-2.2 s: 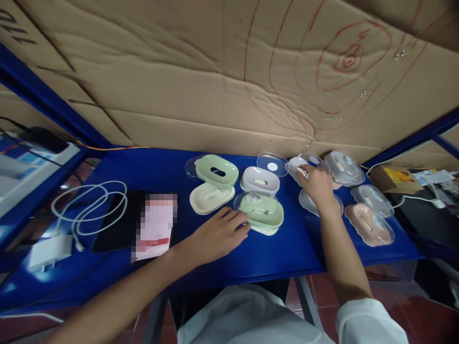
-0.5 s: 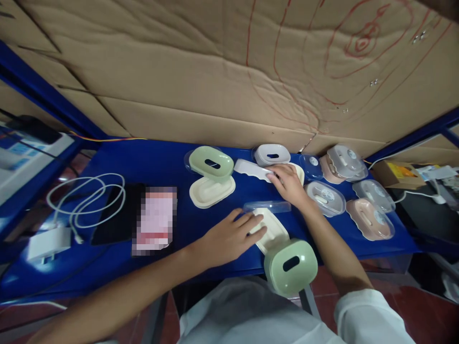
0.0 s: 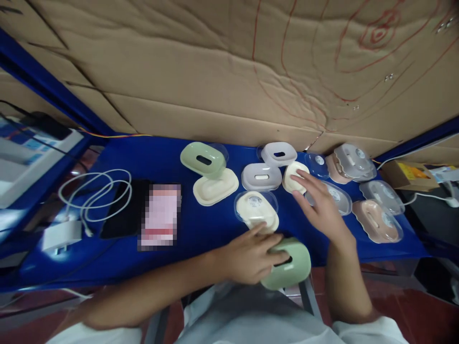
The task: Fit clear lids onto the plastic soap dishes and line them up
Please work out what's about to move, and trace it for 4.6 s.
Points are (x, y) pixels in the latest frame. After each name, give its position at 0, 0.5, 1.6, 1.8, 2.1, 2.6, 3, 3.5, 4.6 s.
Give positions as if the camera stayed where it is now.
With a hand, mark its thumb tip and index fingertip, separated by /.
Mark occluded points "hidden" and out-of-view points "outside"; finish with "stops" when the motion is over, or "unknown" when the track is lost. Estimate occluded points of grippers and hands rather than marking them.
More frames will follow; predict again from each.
green soap dish: (288, 264) (265, 196) (230, 177) (232, 176) (233, 174) (229, 177) (215, 178) stops
lavender soap dish: (336, 200) (317, 209) (283, 191) (283, 188) (283, 182) (263, 148) (251, 150) stops
gray soap dish: (354, 163) (354, 163) (354, 163) (354, 163) (354, 163) (354, 163) (354, 158) (313, 154) (254, 188)
cream soap tray: (258, 212) (258, 212) (258, 212) (258, 212) (253, 200) (254, 203) (251, 197) (250, 210) (250, 210)
cream soap tray: hidden hidden hidden hidden (286, 204) (293, 218) stops
clear plastic lid: (336, 197) (316, 204) (276, 176) (275, 176) (273, 171) (273, 181) (273, 181) (273, 181) hidden
clear plastic lid: (356, 160) (356, 160) (356, 160) (356, 160) (356, 160) (356, 160) (357, 154) (316, 149) (278, 173)
left hand: (270, 266)/(287, 256) (249, 203)/(264, 194) (244, 196)/(252, 197) (247, 198)/(253, 197) (251, 198)/(255, 196) (252, 201)/(258, 199) (261, 216)/(267, 216) (268, 215)/(257, 176) (264, 211)/(242, 163)
right hand: (297, 193)/(292, 177) (315, 215)/(319, 198) (275, 205)/(278, 194) (279, 201)/(277, 194) (291, 192)/(284, 185) (277, 164)/(266, 157) (342, 160)/(364, 150) (311, 176)/(333, 149) (273, 209)/(262, 193)

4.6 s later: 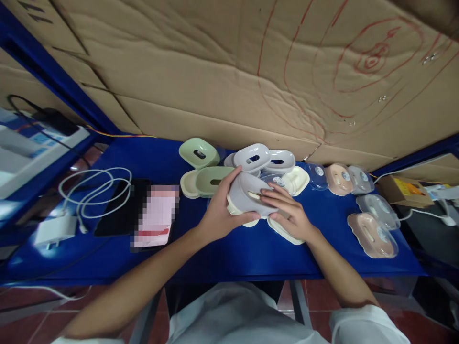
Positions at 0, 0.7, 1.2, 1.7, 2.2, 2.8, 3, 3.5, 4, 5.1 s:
gray soap dish: (252, 194) (282, 186) stops
pink soap dish: (339, 180) (339, 180) (339, 180) (337, 177) (343, 163) (254, 195) (251, 192) (254, 195) (301, 160) (301, 160)
cream soap tray: (235, 207) (249, 199) (279, 168) stops
cream soap tray: hidden hidden hidden hidden hidden hidden hidden hidden (244, 174) (219, 152)
clear plastic lid: (342, 176) (342, 176) (342, 176) (341, 175) (353, 163) (285, 190) (290, 171) stops
left hand: (261, 218)/(242, 169) (261, 220)/(246, 184) (254, 208)/(254, 186) (255, 215)/(264, 207) (256, 215)/(262, 204) (260, 215)/(241, 171) (257, 210)/(236, 167) (258, 215)/(241, 169) (247, 194)/(221, 160) (221, 163)/(215, 148)
right hand: (269, 216)/(260, 199) (267, 220)/(261, 204) (313, 178)/(309, 166) (331, 178)/(344, 171) (345, 172)/(356, 165) (285, 209)/(292, 184) (289, 189)/(300, 171) (268, 222)/(265, 196) (304, 180)/(303, 168) (319, 177)/(327, 172)

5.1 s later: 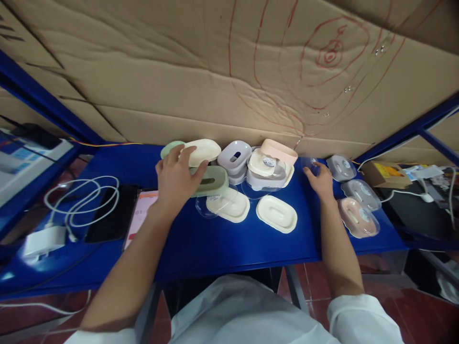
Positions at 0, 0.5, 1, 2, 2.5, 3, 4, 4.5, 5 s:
gray soap dish: (341, 168) (332, 166) (315, 152) (189, 160) (192, 158) (233, 145) (234, 150) stops
pink soap dish: (359, 218) (359, 218) (359, 218) (359, 218) (359, 218) (359, 218) (359, 218) (309, 203) (216, 162)
cream soap tray: (201, 151) (184, 150) stops
cream soap tray: hidden hidden hidden (177, 170) (180, 171) (187, 155) (255, 146) (255, 146) hidden
clear plastic lid: (343, 165) (334, 163) (327, 155) (215, 137) (228, 148) hidden hidden hidden hidden
clear plastic lid: (362, 216) (362, 216) (362, 216) (362, 216) (362, 216) (362, 216) (362, 216) (316, 200) (219, 148)
left hand: (205, 162)/(197, 148) (213, 168)/(211, 161) (237, 187)/(229, 157) (202, 160)/(174, 144) (198, 164)/(176, 138) (189, 155)/(161, 139) (217, 170)/(212, 158) (258, 229)/(253, 175) (228, 179)/(202, 139)
right hand: (303, 168)/(311, 163) (322, 168)/(338, 165) (314, 169)/(339, 144) (235, 155)/(228, 136) (214, 183)/(204, 159) (233, 156)/(230, 141) (344, 186)/(351, 174) (305, 222)/(326, 198) (240, 159)/(229, 139)

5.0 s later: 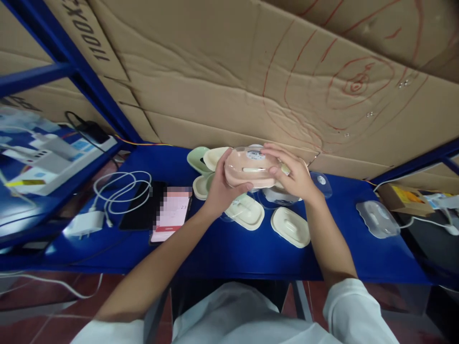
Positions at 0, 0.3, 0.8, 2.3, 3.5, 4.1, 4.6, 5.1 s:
pink soap dish: (250, 170) (255, 167) (229, 160) (245, 173) (272, 151) (275, 157) stops
cream soap tray: hidden hidden hidden hidden (232, 162) (269, 144) (274, 147) (274, 147)
clear plastic lid: (253, 159) (256, 153) (236, 152) (253, 151) hidden hidden hidden hidden
left hand: (254, 186)/(233, 148) (255, 183)/(234, 151) (233, 163)/(210, 146) (239, 173)/(229, 146) (227, 162)/(213, 145) (243, 174)/(230, 147) (242, 174)/(237, 163) (250, 181)/(250, 178)
right hand: (270, 170)/(260, 151) (278, 153)/(269, 149) (258, 167)/(251, 158) (254, 172)/(241, 167) (279, 151)/(273, 144) (273, 158)/(269, 153) (324, 182)/(325, 178) (377, 221)/(404, 217)

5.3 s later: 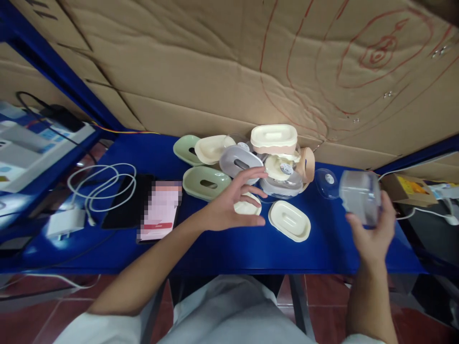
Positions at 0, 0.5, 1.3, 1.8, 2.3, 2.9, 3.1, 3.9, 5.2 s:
green soap dish: (207, 183) (207, 183) (207, 183) (207, 183) (207, 183) (207, 183) (207, 183) (210, 189) (250, 249)
gray soap dish: (359, 197) (190, 142) (224, 145) (258, 129) (256, 133) stops
cream soap tray: hidden hidden (220, 166) (222, 150) (217, 141) (268, 115) (282, 140) (254, 246) (245, 265)
left hand: (265, 227)/(268, 172) (199, 145)/(165, 119) (222, 166)/(200, 124) (227, 160)/(199, 128) (207, 158)/(188, 121) (220, 156)/(213, 141) (223, 169)/(216, 149) (201, 207)/(208, 191) (225, 232)/(227, 214)
right hand: (342, 214)/(381, 193) (257, 148)/(260, 118) (233, 159)/(223, 146) (273, 138)/(274, 120) (232, 152)/(224, 146) (272, 129)/(273, 123) (284, 169)/(283, 156) (274, 257)/(271, 243) (261, 271)/(255, 257)

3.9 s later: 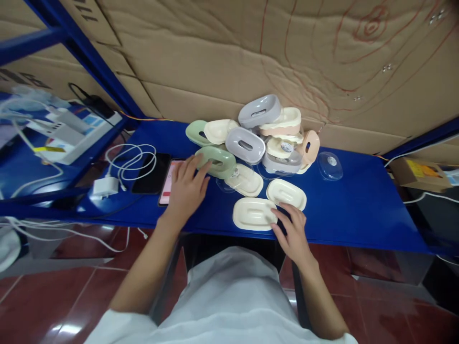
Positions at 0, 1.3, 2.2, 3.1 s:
green soap dish: (216, 161) (250, 215) (247, 214) (248, 219)
cream soap tray: (255, 214) (247, 229) hidden hidden
clear plastic lid: (229, 178) (228, 181) (249, 209) (248, 215)
left hand: (209, 178)/(215, 164) (229, 199)/(231, 183) (242, 229)/(245, 211) (240, 233)/(240, 218)
right hand: (272, 224)/(270, 211) (261, 235)/(255, 222) (257, 234)/(256, 211) (257, 238)/(253, 219)

